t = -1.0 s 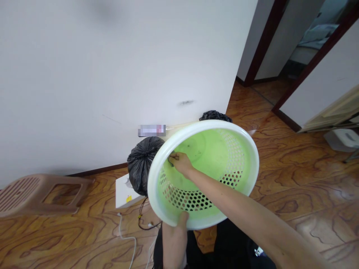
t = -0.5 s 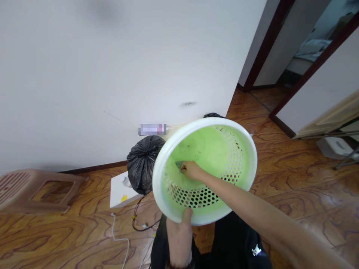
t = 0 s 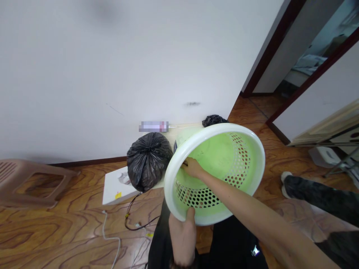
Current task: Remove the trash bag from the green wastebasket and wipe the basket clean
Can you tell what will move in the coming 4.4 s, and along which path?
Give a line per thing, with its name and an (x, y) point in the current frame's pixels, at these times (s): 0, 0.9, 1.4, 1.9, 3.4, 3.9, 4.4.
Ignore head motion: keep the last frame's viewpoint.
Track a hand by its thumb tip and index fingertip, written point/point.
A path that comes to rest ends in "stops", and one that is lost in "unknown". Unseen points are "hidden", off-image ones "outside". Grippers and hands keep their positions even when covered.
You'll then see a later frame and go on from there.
green plastic wastebasket: (213, 172) (213, 174) (212, 175) (228, 181) (215, 172) stops
small gray cleaning cloth: (185, 163) (205, 150) (192, 165) hidden hidden (201, 161) hidden
right hand: (182, 166)/(180, 165) (204, 159)/(201, 156) (196, 170)/(195, 170) (205, 168)/(202, 166) unknown

